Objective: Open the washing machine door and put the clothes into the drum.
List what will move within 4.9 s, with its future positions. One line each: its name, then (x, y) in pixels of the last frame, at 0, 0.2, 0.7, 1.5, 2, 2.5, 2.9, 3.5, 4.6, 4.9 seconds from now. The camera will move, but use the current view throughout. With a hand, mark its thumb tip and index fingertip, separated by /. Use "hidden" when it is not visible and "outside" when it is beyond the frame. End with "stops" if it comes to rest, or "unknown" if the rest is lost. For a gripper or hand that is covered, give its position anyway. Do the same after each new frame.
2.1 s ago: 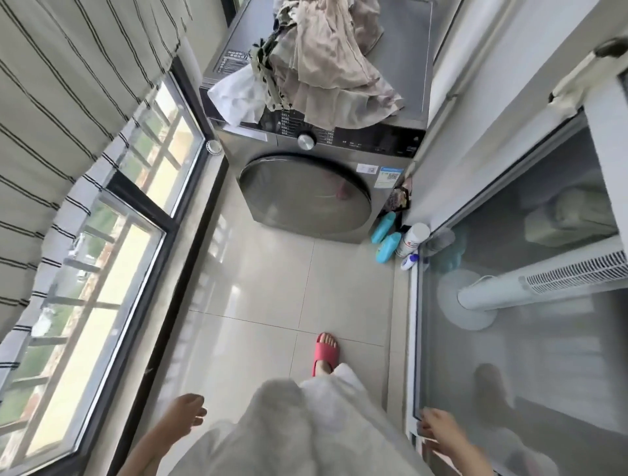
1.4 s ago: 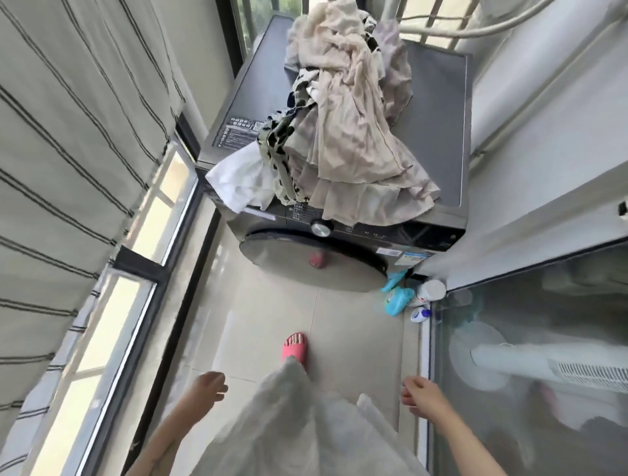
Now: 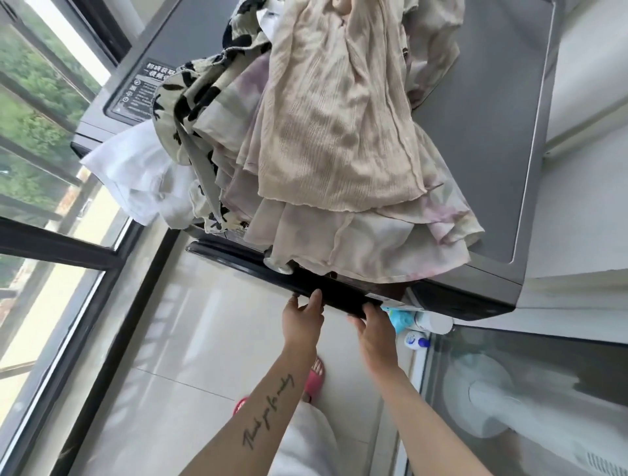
pile of clothes: (314, 133) (314, 133) (314, 133) (314, 133) (335, 90) (308, 182) (249, 365) (289, 377) (300, 255) (301, 241)
round washing machine door: (283, 278) (269, 298) (217, 345) (194, 285) stops
left hand: (316, 292)/(302, 294) (300, 326)/(300, 326) (171, 418)/(174, 406) outside (335, 11)/(309, 24) (299, 139)/(278, 114) outside/(189, 394) (289, 456)/(249, 421) (300, 256)/(288, 238) (302, 234)/(285, 223)
right hand: (351, 315)/(359, 311) (332, 355)/(339, 348) outside outside/(419, 90) outside/(389, 62) (290, 128)/(344, 154) (207, 469)/(279, 409) (297, 429)/(325, 426) (307, 247)/(323, 245) (307, 230)/(319, 232)

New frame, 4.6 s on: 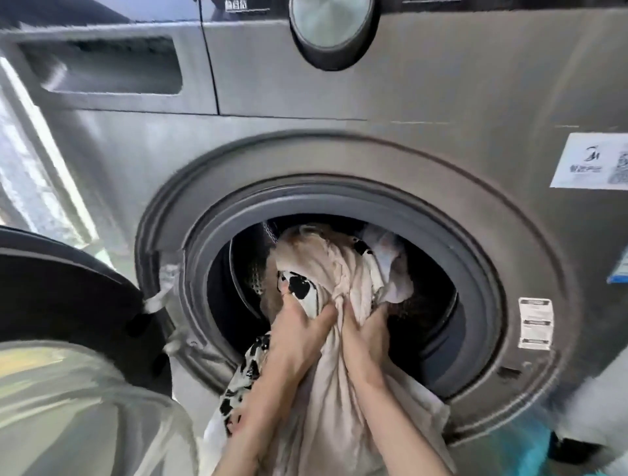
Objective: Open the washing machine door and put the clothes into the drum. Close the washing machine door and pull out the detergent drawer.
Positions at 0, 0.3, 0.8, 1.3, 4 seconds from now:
pile of clothes: (334, 329) (327, 333) (330, 351) (330, 321) hidden
round washing machine door: (78, 373) (78, 373) (78, 373) (78, 373) (301, 391)
left hand: (336, 301)/(310, 285) (329, 299)/(298, 299) (334, 408)/(258, 344) (319, 381)/(298, 344) (474, 223)/(383, 280)
right hand: (346, 295)/(370, 302) (334, 299)/(353, 307) (322, 425)/(369, 387) (330, 400)/(348, 344) outside/(617, 410)

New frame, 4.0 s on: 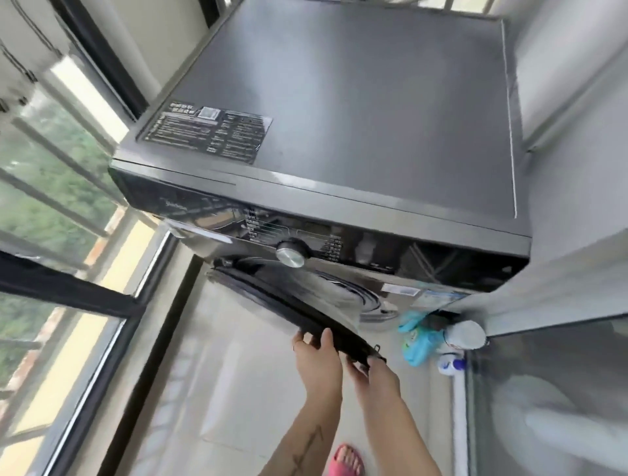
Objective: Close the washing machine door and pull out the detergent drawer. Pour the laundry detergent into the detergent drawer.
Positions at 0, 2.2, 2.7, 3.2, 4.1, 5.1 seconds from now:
round washing machine door: (294, 312) (319, 286) stops
teal detergent bottle: (422, 345) (422, 345) (422, 345) (426, 364) outside (240, 402)
teal bottle cap: (436, 337) (436, 337) (436, 337) (436, 337) (395, 378) (179, 281)

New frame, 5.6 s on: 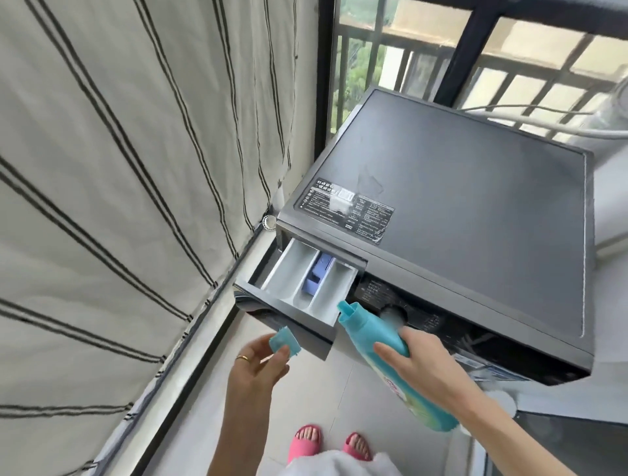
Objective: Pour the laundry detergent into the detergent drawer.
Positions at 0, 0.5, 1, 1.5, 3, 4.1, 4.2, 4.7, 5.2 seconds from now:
teal detergent bottle: (397, 368) (390, 355) (389, 352) (384, 349) (370, 352) outside outside outside outside
teal bottle cap: (285, 343) (288, 336) (295, 336) (294, 337) (304, 324) (471, 420) (498, 454) outside outside
left hand: (285, 349)/(280, 336) (283, 337)/(279, 324) (288, 334)/(286, 322) (288, 336)/(283, 324) (302, 327)/(299, 310) (509, 464)/(544, 449) outside outside outside
right hand: (376, 343)/(393, 358) (361, 325)/(380, 338) (357, 320)/(375, 330) (353, 322)/(373, 328) (362, 332)/(377, 351) outside outside outside outside

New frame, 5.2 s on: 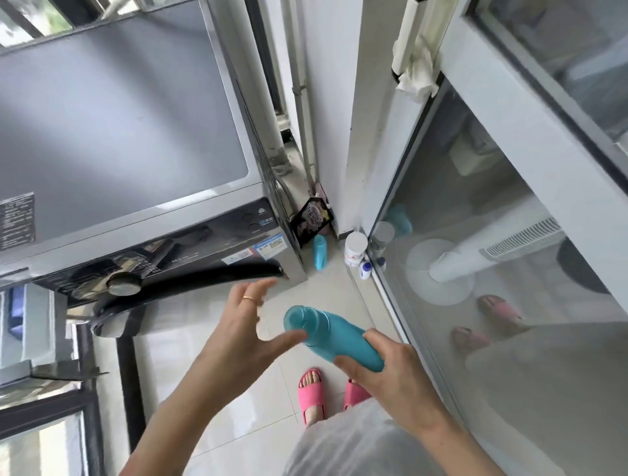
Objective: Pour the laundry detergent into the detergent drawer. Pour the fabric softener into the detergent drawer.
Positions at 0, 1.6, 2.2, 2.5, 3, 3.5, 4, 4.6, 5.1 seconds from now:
teal detergent bottle: (343, 343) (328, 275) stops
teal bottle cap: (299, 320) (328, 266) (328, 266) (328, 266) hidden hidden hidden hidden hidden
small white softener bottle: (365, 271) (362, 270) (329, 307) (259, 341) (43, 437) outside outside outside outside
dark blue bottle cap: (367, 266) hidden (341, 294) (266, 323) outside outside outside outside outside
left hand: (302, 331)/(290, 286) (335, 313)/(341, 311) (338, 320)/(327, 292) (278, 357)/(266, 325) (60, 457)/(30, 430) outside outside outside outside
right hand: (335, 360)/(354, 362) (367, 274)/(366, 263) (330, 297)/(345, 299) (253, 329)/(277, 323) outside/(3, 411) outside outside outside outside

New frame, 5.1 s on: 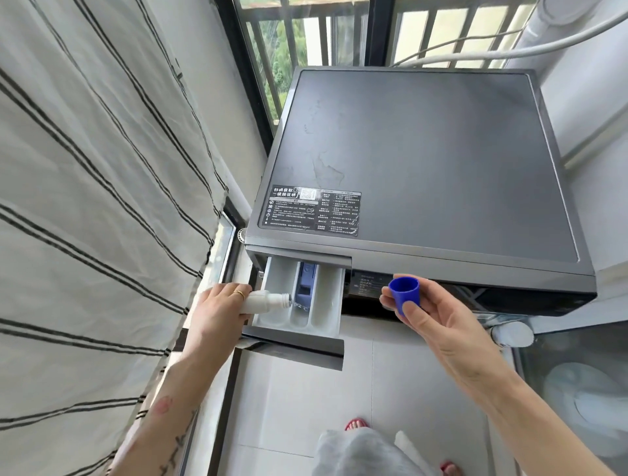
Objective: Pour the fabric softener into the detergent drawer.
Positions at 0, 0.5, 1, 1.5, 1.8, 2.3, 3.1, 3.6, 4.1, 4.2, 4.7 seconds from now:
small white softener bottle: (262, 302) (263, 305) (265, 306) (266, 307) (266, 306) (284, 292) (418, 358) (437, 381) (443, 395) (442, 396) (492, 413)
dark blue bottle cap: (404, 293) (408, 298) (404, 301) (402, 300) (402, 300) (396, 296) (483, 368) (491, 382) (513, 417) (492, 397) (543, 426)
left hand: (247, 314)/(249, 291) (245, 315)/(249, 292) (248, 312)/(252, 293) (245, 308)/(252, 292) (247, 310)/(252, 292) (288, 312)/(286, 286) (425, 380)/(428, 340) (446, 405)/(450, 369) (454, 421)/(457, 383) (456, 423)/(459, 388) (490, 424)/(494, 401)
right hand: (404, 305)/(393, 280) (405, 313)/(395, 290) (402, 317)/(393, 292) (402, 316)/(392, 292) (400, 316)/(392, 291) (397, 312)/(386, 286) (478, 385)/(482, 353) (514, 425)/(506, 366) (538, 410)/(539, 407) (534, 433)/(520, 384) (534, 420)/(543, 432)

